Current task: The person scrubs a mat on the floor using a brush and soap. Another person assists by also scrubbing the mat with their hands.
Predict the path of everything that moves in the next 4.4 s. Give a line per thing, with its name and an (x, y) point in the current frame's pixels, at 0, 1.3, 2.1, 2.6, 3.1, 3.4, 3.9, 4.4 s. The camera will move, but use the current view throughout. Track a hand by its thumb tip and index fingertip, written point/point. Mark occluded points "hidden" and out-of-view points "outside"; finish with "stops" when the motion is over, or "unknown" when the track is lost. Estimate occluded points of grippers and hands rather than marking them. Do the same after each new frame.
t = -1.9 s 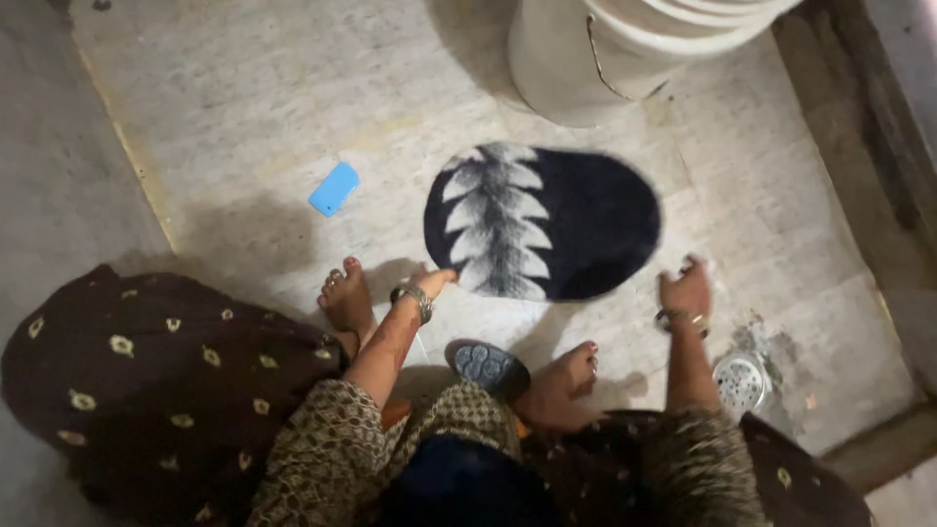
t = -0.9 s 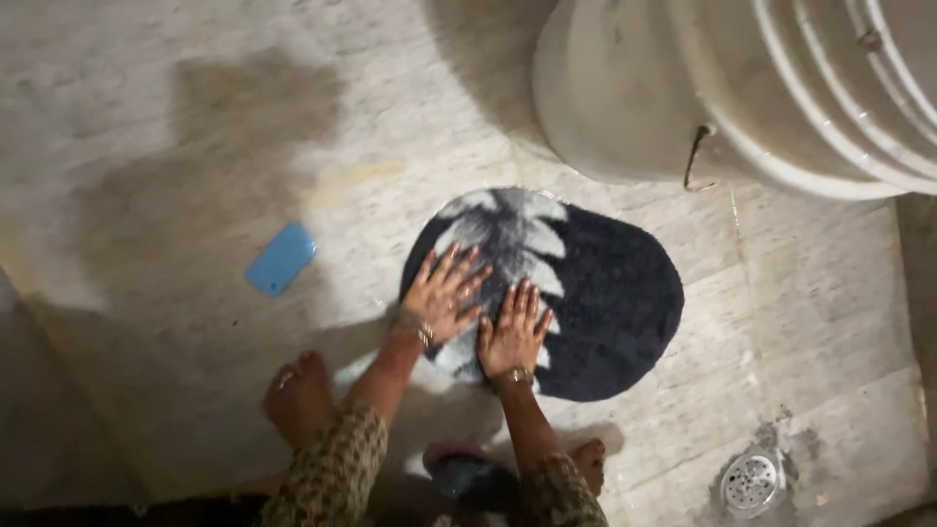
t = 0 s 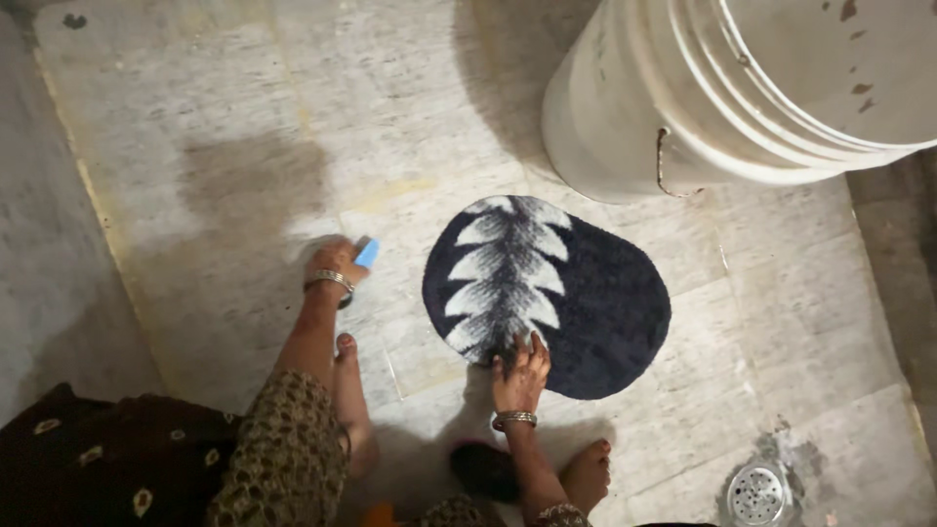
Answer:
blue soap bar: (362, 256) (551, 269) (511, 286) (565, 309) (643, 291) (507, 228) (491, 337) (557, 382)
left hand: (375, 274)/(362, 251) (484, 340)/(481, 281) (485, 337)/(483, 279) (486, 337)/(484, 281) (483, 340)/(478, 287) stops
right hand: (498, 358)/(520, 334) (515, 281)/(555, 261) (509, 307)/(515, 285) (542, 286)/(561, 272) (607, 281)/(649, 289) (519, 245)/(514, 232) (476, 357)/(490, 335) (538, 391)/(559, 367)

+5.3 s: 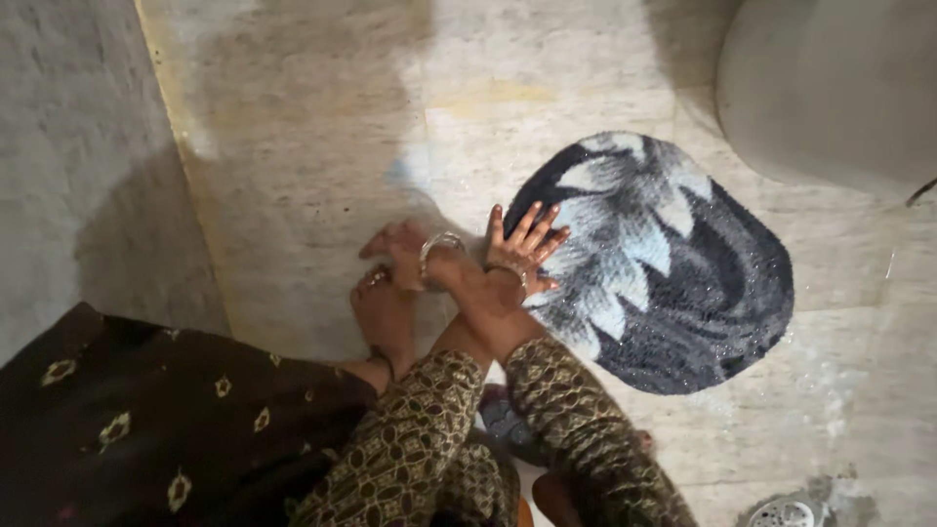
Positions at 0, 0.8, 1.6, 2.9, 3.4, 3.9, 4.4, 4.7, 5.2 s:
dark scrub brush: (512, 425) (523, 433) (738, 394) (679, 253) (755, 300) (775, 318) (681, 207) (689, 217) (680, 190)
left hand: (556, 288)/(566, 231) (566, 301)/(576, 240) (545, 325)/(577, 232) (531, 320)/(566, 236) (532, 320)/(566, 238) (532, 320)/(567, 237) (527, 320)/(558, 242) stops
right hand: (396, 279)/(368, 251) (491, 452)/(483, 423) (692, 361)/(740, 357) (654, 262)/(718, 274) (730, 256)/(800, 289) (775, 271)/(834, 290) (626, 232)/(663, 194) (654, 193)/(734, 212) (641, 182)/(714, 185)

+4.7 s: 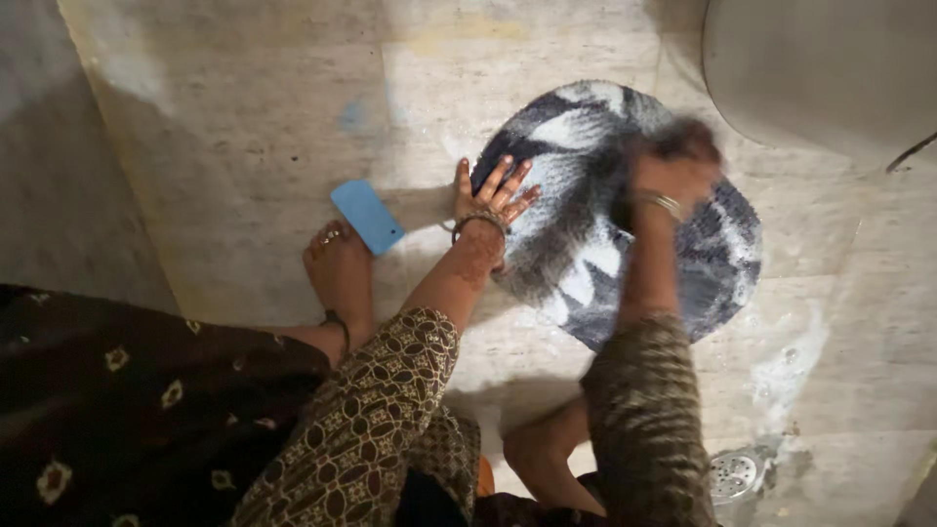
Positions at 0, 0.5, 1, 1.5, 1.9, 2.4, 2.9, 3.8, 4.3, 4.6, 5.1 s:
dark scrub brush: (666, 168) (659, 138) (612, 108) (592, 92) (668, 243) (667, 356) (717, 360) (582, 262) (636, 194) (628, 169) (606, 168)
left hand: (499, 266)/(536, 190) (496, 271)/(539, 189) (500, 270)/(541, 194) (506, 265)/(544, 189) (500, 274)/(552, 187) (497, 277)/(547, 190) (498, 277)/(544, 192) (487, 269)/(542, 190) (485, 274)/(542, 190) (487, 269)/(539, 195) (488, 231)/(540, 197)
right hand: (634, 140)/(712, 163) (622, 128)/(695, 133) (584, 116)/(640, 83) (571, 123)/(606, 66) (627, 232)/(708, 207) (653, 329)/(691, 348) (701, 320)/(736, 331) (566, 281)/(569, 239) (590, 220)/(625, 183) (574, 210)/(595, 165) (568, 215)/(578, 161)

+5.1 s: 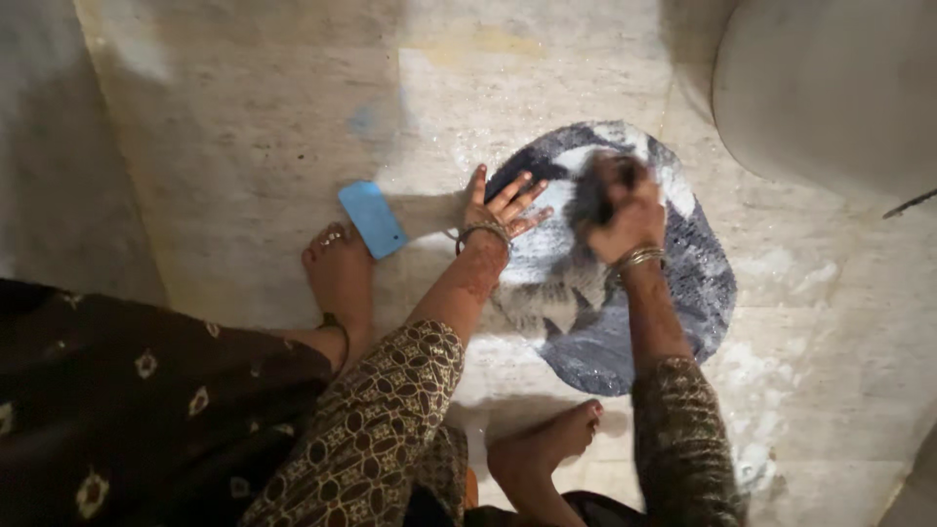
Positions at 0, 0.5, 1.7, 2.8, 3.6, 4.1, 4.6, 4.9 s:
dark scrub brush: (611, 193) (595, 155) (716, 317) (708, 227) (725, 324) (701, 299) (610, 178) (709, 348)
left hand: (490, 245)/(543, 215) (492, 242)/(546, 213) (500, 243)/(562, 204) (502, 229)/(565, 203) (504, 245)/(564, 201) (497, 285)/(567, 202) (496, 279)/(561, 205) (498, 287)/(565, 202)
right hand: (571, 236)/(584, 184) (555, 190)/(598, 136) (712, 257)/(748, 269) (674, 199)/(724, 196) (718, 272)/(756, 293) (692, 267)/(724, 262) (592, 202)/(646, 178) (706, 310)/(754, 338)

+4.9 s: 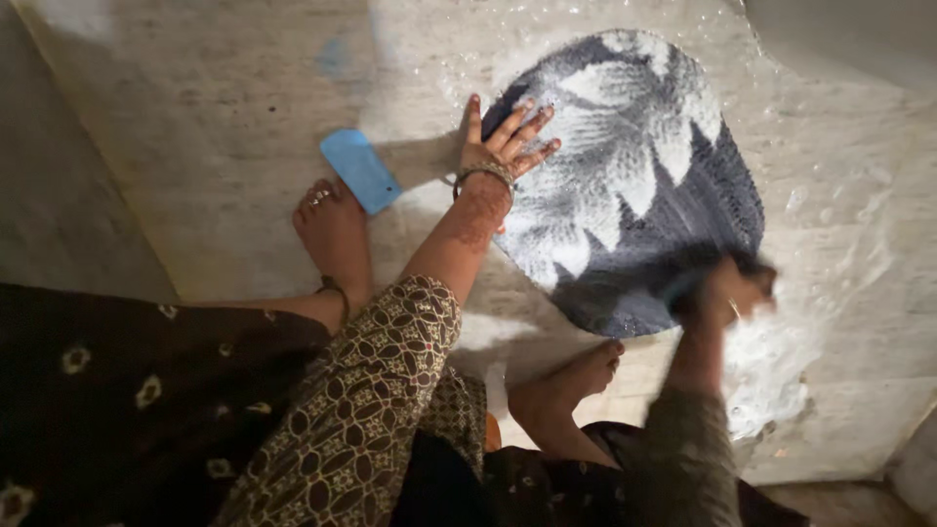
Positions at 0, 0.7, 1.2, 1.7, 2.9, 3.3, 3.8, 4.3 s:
dark oval mat with white leaf pattern: (621, 183) (621, 183) (652, 217) (683, 232) (597, 167) stops
dark scrub brush: (717, 285) (619, 301) (695, 260) (733, 268) (673, 197) (638, 211) (544, 295) (517, 322)
left hand: (491, 240)/(557, 141) (487, 235)/(550, 140) (525, 318)/(543, 254) (579, 244)/(639, 193) (458, 269)/(536, 176) (461, 255)/(542, 166) (460, 257)/(540, 168) (461, 268)/(542, 170)
right hand: (714, 246)/(765, 270) (618, 276)/(683, 292) (656, 281)/(715, 227) (681, 281)/(755, 228) (623, 223)/(668, 182) (594, 234)/(622, 212) (529, 317)/(567, 291) (512, 325)/(524, 307)

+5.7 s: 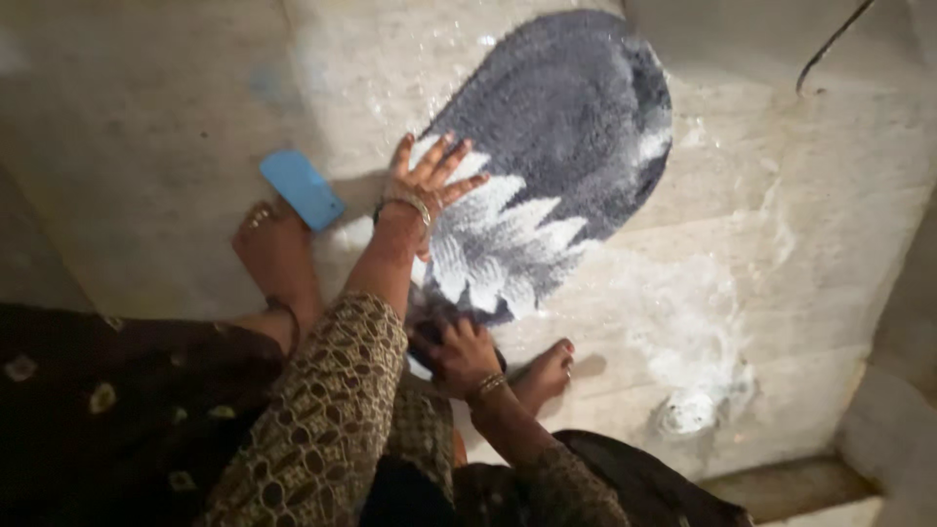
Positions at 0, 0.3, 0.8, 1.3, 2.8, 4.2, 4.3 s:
dark scrub brush: (454, 348) (641, 238) (651, 204) (576, 266) (524, 69) (670, 182) (646, 178)
left hand: (423, 264)/(486, 167) (425, 266)/(489, 170) (419, 264)/(485, 173) (423, 264)/(486, 172) (426, 207)/(491, 181) (419, 203)/(492, 164) (429, 193)/(497, 165)
right hand: (469, 343)/(478, 316) (594, 253)/(636, 214) (616, 213)/(669, 185) (559, 275)/(581, 247) (495, 96)/(553, 26) (636, 192)/(690, 165) (617, 182)/(691, 181)

